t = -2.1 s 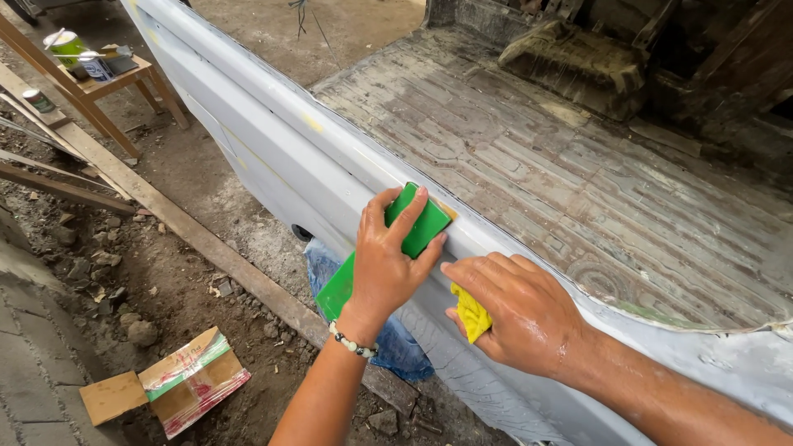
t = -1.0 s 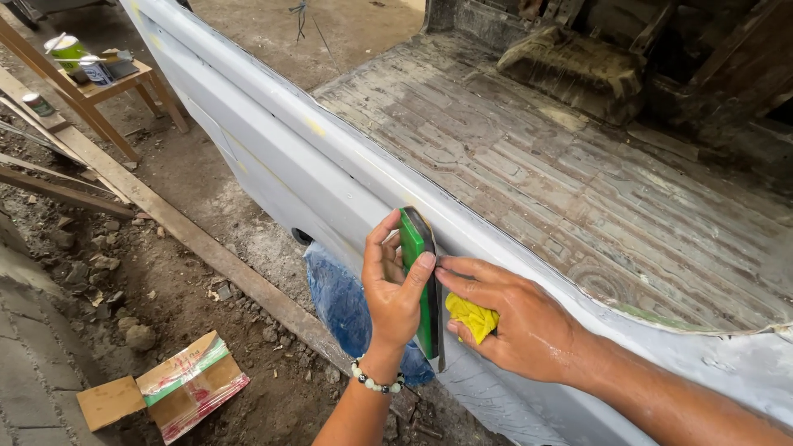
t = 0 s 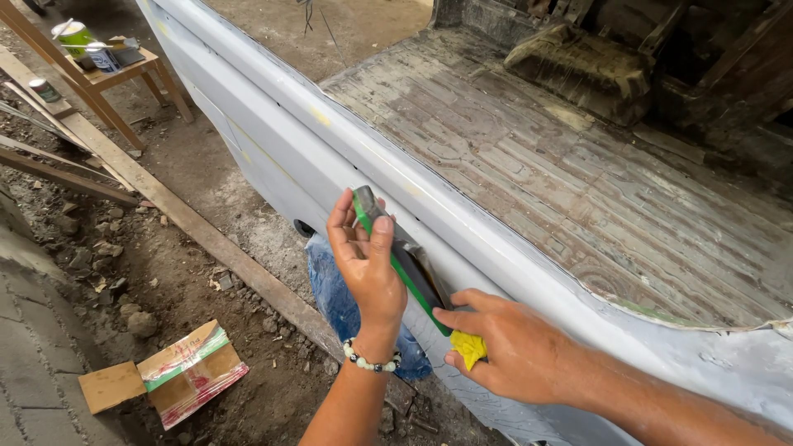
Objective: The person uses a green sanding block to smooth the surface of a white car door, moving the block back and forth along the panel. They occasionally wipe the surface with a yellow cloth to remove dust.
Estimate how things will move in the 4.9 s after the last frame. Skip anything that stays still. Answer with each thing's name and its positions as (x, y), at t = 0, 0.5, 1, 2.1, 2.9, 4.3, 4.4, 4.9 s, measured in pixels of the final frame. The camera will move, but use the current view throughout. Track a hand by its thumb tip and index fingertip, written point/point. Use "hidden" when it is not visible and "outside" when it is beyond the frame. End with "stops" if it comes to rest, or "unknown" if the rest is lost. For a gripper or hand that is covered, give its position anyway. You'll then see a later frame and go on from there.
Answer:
green sanding block with sandpaper: (404, 263) (386, 261) (410, 283) (420, 308) (416, 301) (368, 229) (365, 223) (387, 244)
yellow and gray cloth: (468, 348) (471, 372) (472, 316) (490, 331) (476, 332) (513, 276) stops
left hand: (386, 219)/(355, 192) (325, 221)/(325, 188) (349, 243)/(373, 193) (347, 244)/(397, 203) (356, 259)/(395, 224) (412, 194)/(382, 159) (408, 194)/(376, 160) (430, 206)/(403, 167)
right hand: (450, 358)/(436, 313) (464, 384)/(457, 363) (441, 335)/(455, 279) (464, 331)/(479, 326) (448, 358)/(454, 293) (482, 284)/(488, 235) stops

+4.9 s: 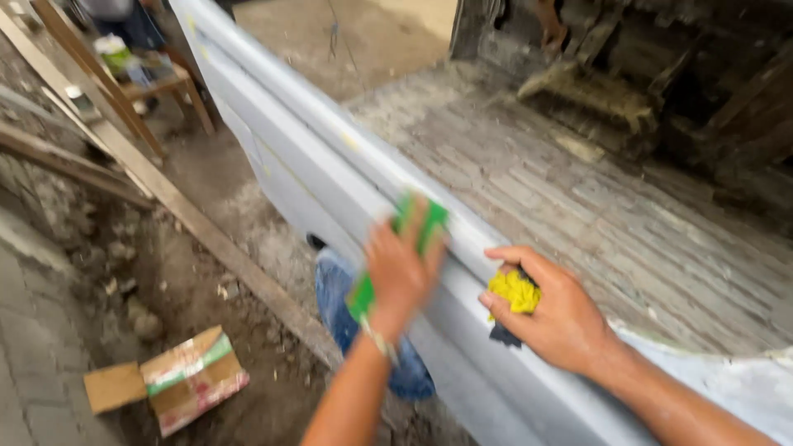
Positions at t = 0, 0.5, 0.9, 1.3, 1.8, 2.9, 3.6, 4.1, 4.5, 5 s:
green sanding block with sandpaper: (396, 259) (418, 281) (429, 279) (406, 265) (427, 308) (537, 420) outside outside outside outside
yellow and gray cloth: (513, 296) (518, 303) (516, 304) (528, 298) (576, 260) outside outside outside outside outside
left hand: (439, 226)/(416, 188) (464, 262)/(437, 217) (454, 257)/(422, 223) (454, 238)/(427, 196) (478, 268)/(455, 225) (627, 394)/(603, 339) outside/(714, 424) outside/(667, 409) outside/(674, 442) (683, 444)/(615, 411)
right hand: (486, 301)/(492, 256) (488, 308)/(493, 262) (488, 308)/(493, 259) (505, 301)/(506, 262) (561, 238)/(569, 212) outside outside outside outside outside

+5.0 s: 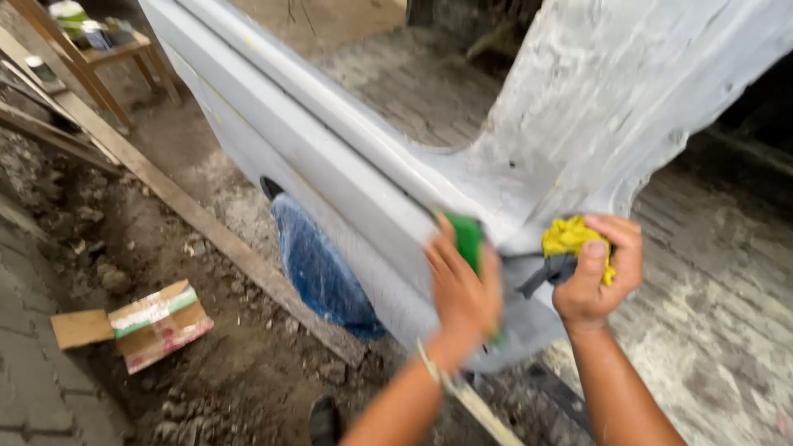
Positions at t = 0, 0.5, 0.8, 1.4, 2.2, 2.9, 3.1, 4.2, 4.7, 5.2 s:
green sanding block with sandpaper: (471, 275) (474, 270) (468, 267) (373, 171) (339, 155) (330, 137) (313, 105) (228, 73) (233, 98) (269, 125)
yellow and gray cloth: (574, 245) (566, 249) (550, 249) (466, 201) (435, 175) (422, 165) (408, 152) (335, 115) (301, 97) (224, 60)
left hand: (490, 251)/(434, 222) (476, 235)/(420, 205) (471, 237)/(415, 207) (382, 146)/(334, 129) (336, 122)/(297, 108) (317, 96)/(282, 92) (309, 76)/(274, 73) (263, 66)/(244, 31) (254, 89)/(244, 62) (248, 93)/(261, 86)
right hand: (594, 241)/(592, 223) (579, 238)/(578, 229) (552, 235)/(560, 226) (463, 187)/(470, 180) (428, 163)/(432, 156) (414, 157)/(421, 146) (402, 137)/(407, 131) unknown

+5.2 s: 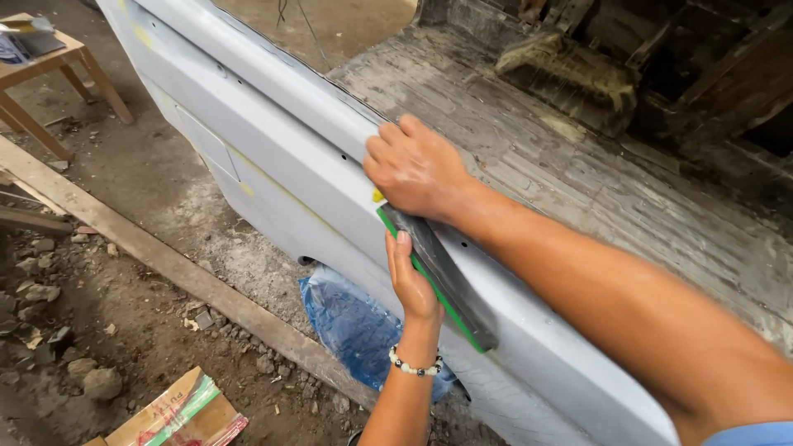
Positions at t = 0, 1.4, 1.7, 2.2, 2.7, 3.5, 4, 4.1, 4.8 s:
green sanding block with sandpaper: (437, 276) (482, 292) (407, 215) (401, 194) (409, 195) (401, 203) (440, 232) (423, 218) (409, 258)
yellow and gray cloth: (378, 195) (671, 385) (557, 285) (558, 249) (574, 231) (566, 239) (569, 243) (566, 237) (497, 236)
left hand: (404, 233)/(404, 208) (520, 272)/(496, 222) (460, 199)/(432, 151) (464, 191)/(439, 148) (474, 186)/(448, 143) (460, 198)/(432, 156) (487, 214)/(455, 170) (463, 194)/(427, 156) (444, 237)/(412, 199)
right hand: (385, 179)/(395, 176) (644, 355)/(673, 358) (530, 274)/(553, 268) (521, 240)/(547, 237) (538, 229)/(559, 227) (530, 232)/(547, 227) (530, 237)/(549, 231) (531, 231)/(549, 227) (496, 221)/(489, 180)

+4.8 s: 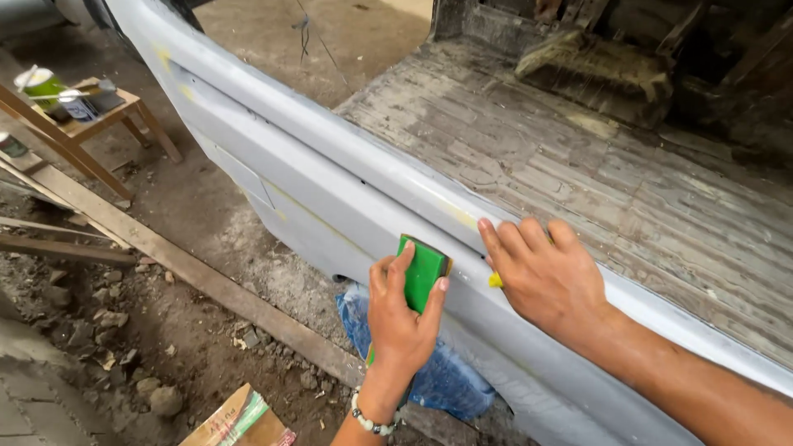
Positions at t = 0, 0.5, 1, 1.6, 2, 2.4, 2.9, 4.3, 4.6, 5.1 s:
green sanding block with sandpaper: (409, 307) (398, 253) (411, 256) (416, 272) (395, 252) (376, 262) (488, 374) (456, 354) (496, 350) (383, 266)
yellow and gray cloth: (496, 280) (542, 288) (569, 291) (564, 287) (563, 288) (554, 286) (527, 339) (410, 298) (428, 293) (351, 252)
left hand: (443, 284)/(408, 247) (459, 237)/(428, 198) (488, 260)/(463, 210) (483, 285)/(479, 235) (463, 274)/(465, 225) (429, 265)/(409, 214) (482, 400)/(498, 315) (383, 364)/(393, 302) (359, 355)/(405, 297) (344, 282)/(348, 251)
right hand: (494, 265)/(483, 224) (515, 284)/(519, 260) (539, 276)/(537, 254) (537, 276)/(535, 254) (536, 274)/(533, 252) (533, 270)/(529, 250) (517, 339)/(508, 301) (511, 402)/(533, 334) (530, 386)/(565, 333) (357, 293)/(415, 273)

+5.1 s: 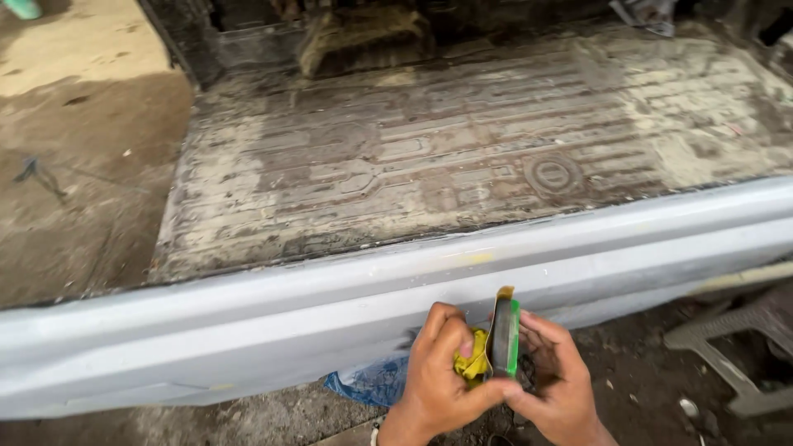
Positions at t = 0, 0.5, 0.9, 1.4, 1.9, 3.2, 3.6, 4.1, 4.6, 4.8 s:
green sanding block with sandpaper: (504, 337) (522, 340) (559, 363) (492, 421) (527, 409) (521, 279) (472, 321) (478, 319) (490, 303) (524, 286)
yellow and gray cloth: (472, 356) (483, 334) (532, 353) (513, 374) (465, 294) (421, 249) (416, 260) (417, 256) (412, 265) (417, 266)
left hand: (513, 390)/(461, 355) (515, 356)/(498, 350) (566, 372)/(517, 343) (528, 386)/(507, 339) (443, 313)/(494, 297) (411, 283)/(429, 246) (411, 281)/(430, 244) (409, 284)/(428, 247) (400, 287)/(445, 231) (401, 287)/(445, 227)
right hand: (501, 381)/(525, 314) (517, 361)/(543, 303) (552, 362)/(561, 308) (549, 393)/(526, 359) (572, 372)/(576, 327) (483, 267)/(537, 245) (449, 285)/(496, 252) (452, 283)/(500, 251) (453, 279)/(502, 244) (479, 259)/(532, 239)

